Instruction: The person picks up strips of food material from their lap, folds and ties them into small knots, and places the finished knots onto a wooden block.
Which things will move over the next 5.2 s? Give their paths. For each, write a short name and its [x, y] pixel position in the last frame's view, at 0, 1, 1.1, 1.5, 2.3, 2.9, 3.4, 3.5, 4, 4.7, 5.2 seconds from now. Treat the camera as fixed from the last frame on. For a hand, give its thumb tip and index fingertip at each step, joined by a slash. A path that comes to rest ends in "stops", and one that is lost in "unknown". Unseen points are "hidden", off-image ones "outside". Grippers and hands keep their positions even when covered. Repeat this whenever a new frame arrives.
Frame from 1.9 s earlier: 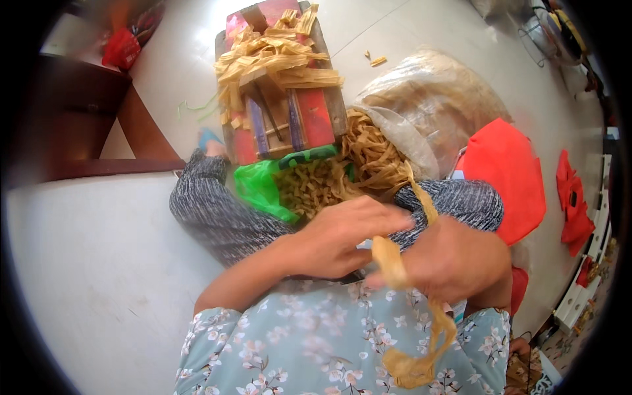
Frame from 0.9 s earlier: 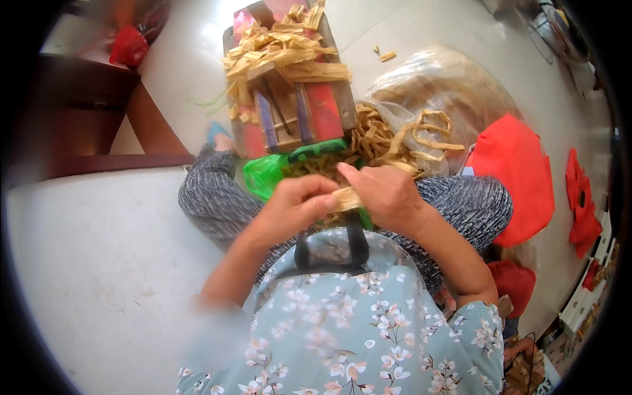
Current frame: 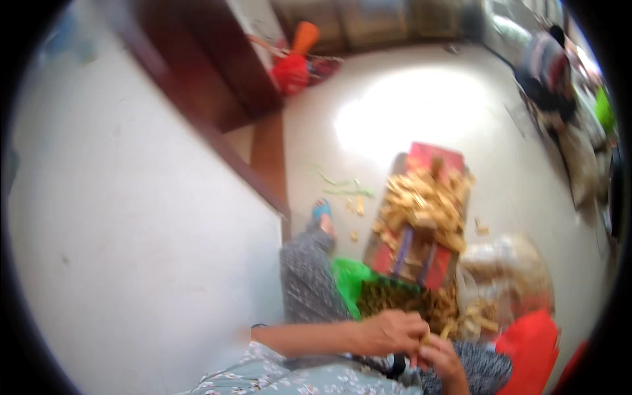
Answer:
long yellow tofu skin strip: [425, 339] [422, 330] [420, 326] [414, 324] [407, 308] [404, 306] [398, 308] [403, 315] [399, 332] [453, 271] [396, 329]
left hand: [410, 350]/[412, 346] [406, 331]/[406, 331] [405, 339]/[404, 336] [406, 335]/[403, 326] [390, 292]/[391, 282] [396, 314]/[405, 298] [388, 310]/[395, 299] [393, 316]/[398, 303] [378, 325]/[384, 320] [378, 271]/[383, 264] [389, 327]/[386, 334]
right hand: [421, 351]/[414, 353] [419, 338]/[420, 324] [419, 332]/[421, 316] [409, 330]/[412, 310] [423, 326]/[423, 317] [417, 329]/[413, 315] [410, 336]/[404, 322] [415, 330]/[409, 318] [411, 343]/[413, 341] [455, 286]/[456, 276] [417, 323]/[415, 308]

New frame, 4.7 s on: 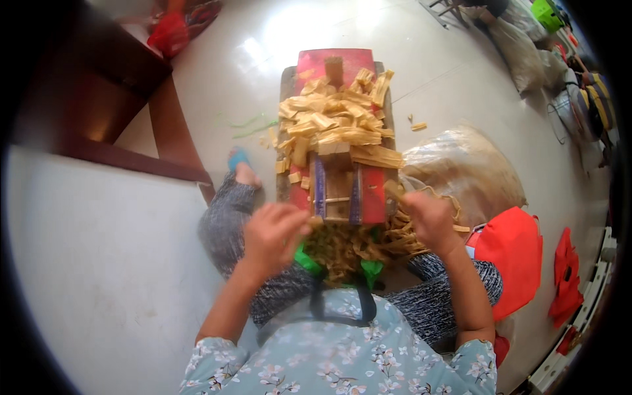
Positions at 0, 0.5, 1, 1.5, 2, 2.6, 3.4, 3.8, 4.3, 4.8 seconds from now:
long yellow tofu skin strip: [397, 194] [351, 279] [342, 268] [383, 268] [383, 269] [362, 267] [359, 288] [352, 172] [359, 243] [338, 262]
left hand: [302, 222]/[305, 212] [343, 277]/[344, 285] [341, 313]/[347, 291] [367, 288]/[375, 288] [362, 288]/[368, 286] [329, 256]/[328, 257] [337, 288]/[335, 283] [318, 178]/[318, 169] [311, 237]/[313, 223] [324, 300]/[328, 298]
right hand: [404, 211]/[401, 199] [372, 267]/[362, 254] [354, 284]/[344, 281] [384, 277]/[379, 280] [384, 268]/[381, 253] [388, 279]/[382, 262] [381, 292]/[384, 290] [389, 177]/[382, 165] [388, 240]/[377, 227] [376, 258]/[368, 247]

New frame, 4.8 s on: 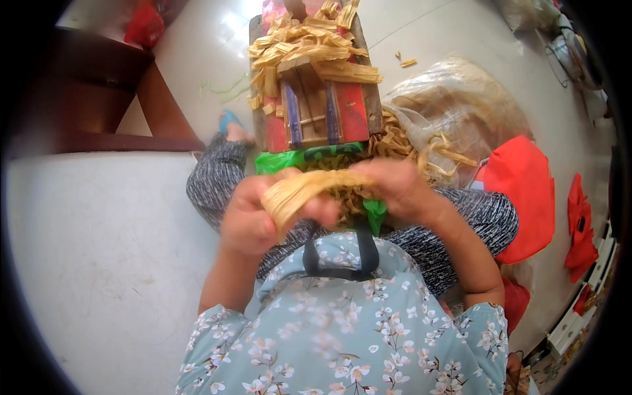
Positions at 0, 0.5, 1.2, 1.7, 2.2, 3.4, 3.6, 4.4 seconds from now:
long yellow tofu skin strip: [314, 185] [360, 198] [365, 187] [351, 189] [354, 214] [332, 177] [351, 174] [367, 177]
left hand: [287, 218]/[299, 221] [353, 229]/[355, 221] [349, 204]/[349, 196] [307, 177]/[309, 183] [335, 215]/[341, 206] [321, 175]/[327, 184] [314, 192]/[322, 208] [350, 196]/[349, 191]
right hand: [366, 184]/[353, 171] [360, 205]/[362, 218] [368, 189]/[360, 168] [378, 193]/[371, 173] [369, 220]/[371, 217] [358, 168]/[335, 161] [385, 147]/[374, 132] [368, 185]/[366, 192]

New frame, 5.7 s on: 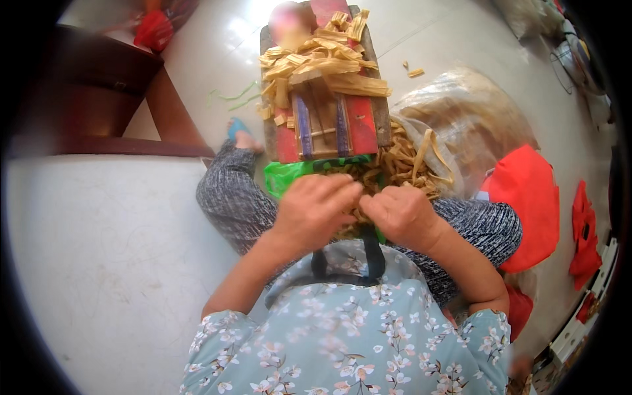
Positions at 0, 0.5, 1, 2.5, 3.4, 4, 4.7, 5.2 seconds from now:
long yellow tofu skin strip: [359, 209] [346, 166] [384, 113] [369, 205] [355, 196] [356, 201] [331, 116] [363, 152]
left hand: [350, 214]/[354, 190] [312, 176]/[313, 169] [293, 147]/[293, 135] [343, 198]/[348, 190] [318, 180]/[318, 183] [323, 193]/[320, 181] [295, 125]/[298, 117] [288, 154]/[292, 145]
right hand: [370, 212]/[374, 206] [381, 168]/[380, 167] [401, 128]/[394, 122] [374, 207]/[373, 204] [381, 205]/[372, 188] [384, 213]/[388, 212] [364, 120]/[366, 116] [391, 156]/[382, 145]

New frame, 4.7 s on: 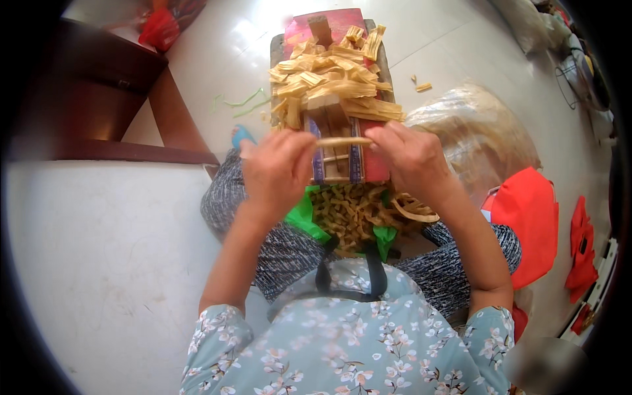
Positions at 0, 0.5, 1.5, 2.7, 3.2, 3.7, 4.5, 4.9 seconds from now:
long yellow tofu skin strip: [346, 141] [374, 178] [376, 231] [366, 224] [365, 222] [370, 240] [364, 209] [342, 128]
left hand: [308, 149]/[311, 141] [301, 180]/[304, 170] [369, 255]/[365, 245] [357, 235]/[354, 231] [326, 203]/[325, 210] [358, 246]/[363, 235] [334, 204]/[344, 193] [301, 141]/[300, 128]
right hand: [378, 147]/[381, 144] [401, 183]/[394, 173] [382, 241]/[382, 250] [376, 228]/[384, 223] [391, 231]/[394, 225] [388, 247]/[390, 246] [389, 217]/[398, 216] [378, 126]/[390, 127]

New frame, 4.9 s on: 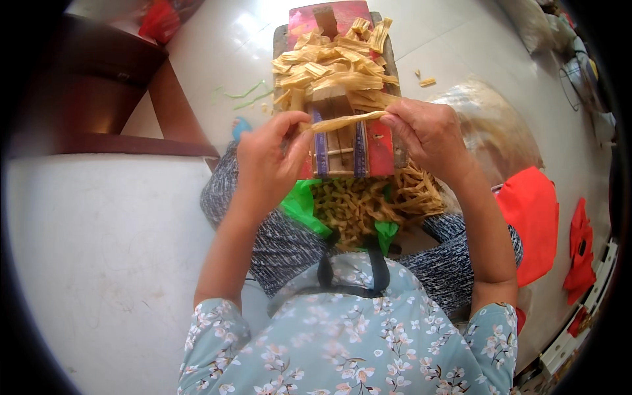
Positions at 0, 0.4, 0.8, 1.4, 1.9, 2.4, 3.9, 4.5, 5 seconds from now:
long yellow tofu skin strip: [348, 120] [398, 152] [359, 206] [362, 199] [385, 230] [377, 206] [370, 210] [361, 233] [372, 248]
left hand: [305, 133]/[304, 120] [294, 165]/[291, 151] [349, 206]/[356, 220] [361, 252]/[364, 231] [372, 244]/[375, 242] [350, 221]/[357, 217] [354, 224]/[355, 214] [324, 224]/[321, 227] [354, 253]/[364, 238]
right hand: [385, 119]/[396, 121] [414, 151]/[420, 158] [367, 203]/[374, 198] [379, 222]/[374, 223] [391, 231]/[374, 230] [382, 216]/[388, 211] [366, 215]/[363, 194] [394, 239]/[392, 236] [380, 250]/[380, 245]

